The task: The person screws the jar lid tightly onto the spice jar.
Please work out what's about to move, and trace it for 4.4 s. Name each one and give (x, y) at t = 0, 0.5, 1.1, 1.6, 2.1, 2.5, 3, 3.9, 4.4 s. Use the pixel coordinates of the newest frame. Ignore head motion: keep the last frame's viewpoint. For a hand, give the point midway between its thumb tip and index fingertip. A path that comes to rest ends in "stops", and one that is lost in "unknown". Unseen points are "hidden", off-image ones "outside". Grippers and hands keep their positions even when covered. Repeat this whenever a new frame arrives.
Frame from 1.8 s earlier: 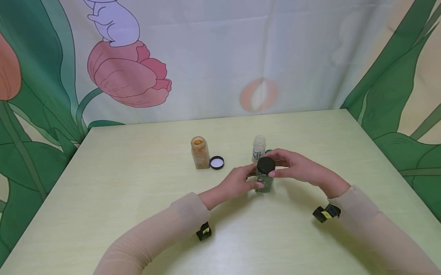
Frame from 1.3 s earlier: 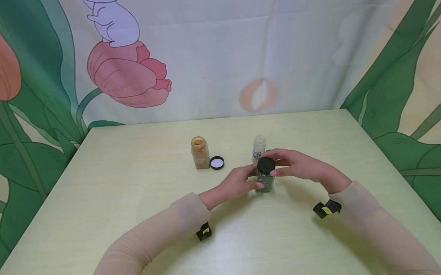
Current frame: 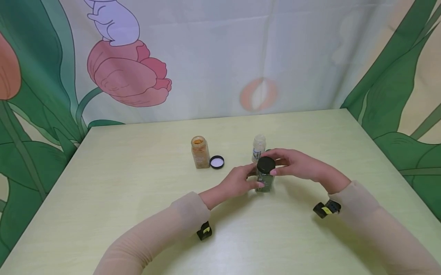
glass spice jar of green herbs: (265, 180) (265, 180) (265, 180) (265, 180) (264, 180) (264, 181) (261, 181) (242, 183) (229, 184)
black screw lid of the herb jar: (266, 164) (266, 164) (266, 164) (266, 164) (266, 164) (265, 165) (262, 165) (242, 168) (228, 168)
left hand: (255, 171) (255, 170) (255, 171) (255, 170) (255, 170) (254, 171) (252, 171) (235, 175) (223, 174)
right hand: (255, 162) (255, 162) (255, 162) (255, 163) (256, 162) (259, 166) (263, 167) (266, 174) (263, 177)

